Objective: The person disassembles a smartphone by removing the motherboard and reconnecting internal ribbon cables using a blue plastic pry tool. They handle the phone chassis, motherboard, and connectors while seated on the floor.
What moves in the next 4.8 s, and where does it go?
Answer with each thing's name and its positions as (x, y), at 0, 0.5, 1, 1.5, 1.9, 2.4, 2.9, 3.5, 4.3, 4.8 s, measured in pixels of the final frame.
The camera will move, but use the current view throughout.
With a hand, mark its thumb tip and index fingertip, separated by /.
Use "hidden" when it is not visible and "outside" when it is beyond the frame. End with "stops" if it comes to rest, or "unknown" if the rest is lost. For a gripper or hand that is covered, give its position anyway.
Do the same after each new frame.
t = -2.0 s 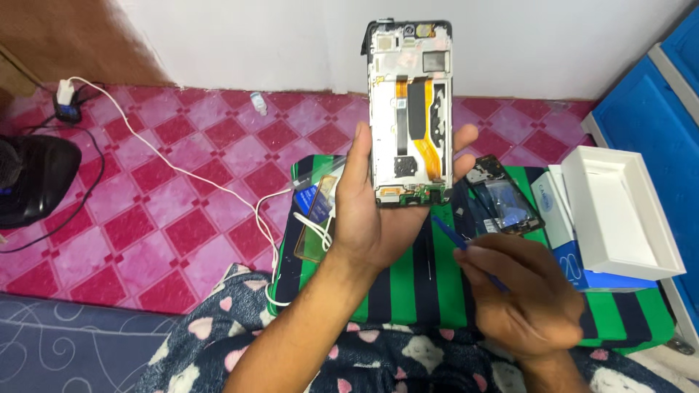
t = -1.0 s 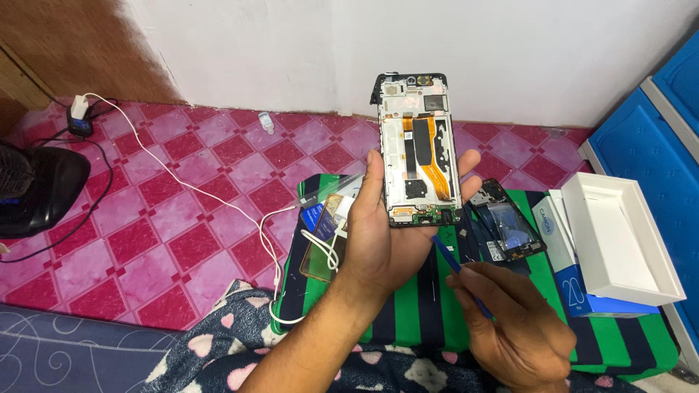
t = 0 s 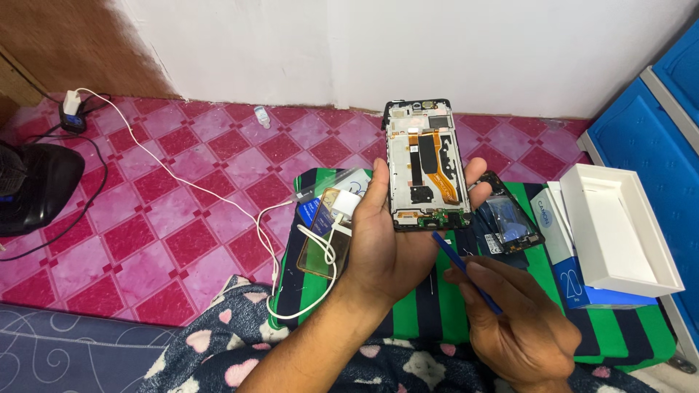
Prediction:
opened smartphone chassis: (426, 164) (427, 164) (427, 159) (415, 167) (414, 170) (415, 173) (415, 169) (411, 172) (411, 184) (414, 188)
blue plastic pry tool: (466, 272) (468, 274) (469, 272) (457, 277) (455, 277) (452, 278) (465, 279) (452, 280) (446, 280) (473, 284)
left hand: (374, 158)/(448, 139) (375, 160)/(451, 143) (379, 163)/(444, 144) (367, 175)/(430, 152) (367, 175)/(429, 153) (366, 177)/(430, 153) (365, 170)/(431, 149) (361, 179)/(426, 152) (364, 186)/(425, 162) (368, 186)/(426, 165)
right hand: (464, 279)/(475, 268) (467, 278)/(477, 267) (467, 272)/(477, 263) (456, 279)/(463, 272) (448, 285)/(458, 276) (444, 287)/(452, 278) (461, 280)/(472, 271) (446, 289)/(454, 276) (442, 291)/(455, 282) (468, 287)/(481, 279)

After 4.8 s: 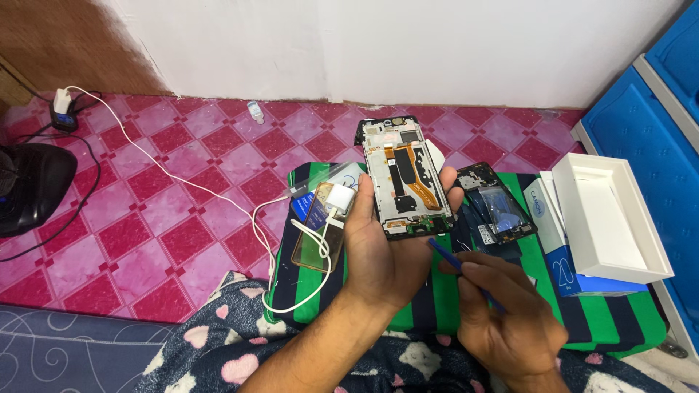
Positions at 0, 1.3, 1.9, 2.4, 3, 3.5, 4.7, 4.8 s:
opened smartphone chassis: (405, 177) (404, 167) (401, 167) (405, 163) (406, 163) (399, 170) (415, 164) (417, 161)
blue plastic pry tool: (464, 272) (444, 260) (432, 256) (451, 261) (453, 263) (431, 250) (487, 268) (489, 269)
left hand: (359, 176)/(417, 153) (361, 172)/(416, 150) (355, 168)/(413, 144) (359, 166)/(417, 144) (365, 172)/(420, 150) (356, 177)/(411, 152) (377, 168)/(437, 155) (377, 169)/(441, 153)
right hand: (459, 275)/(472, 266) (442, 264)/(454, 255) (432, 270)/(436, 259) (443, 261)/(457, 251) (450, 262)/(455, 253) (430, 266)/(439, 257) (438, 249)/(461, 237) (439, 251)/(464, 234)

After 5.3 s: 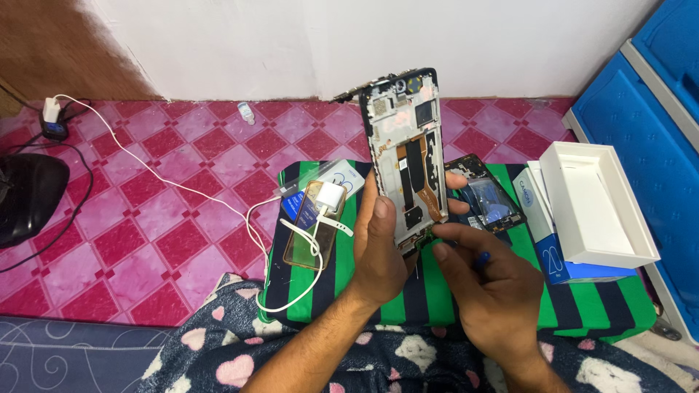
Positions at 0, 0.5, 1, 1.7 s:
opened smartphone chassis: (406, 159) (411, 161) (418, 162) (420, 165)
left hand: (378, 201)/(416, 155) (389, 212)/(416, 159) (397, 219)/(423, 157) (404, 230)/(415, 158)

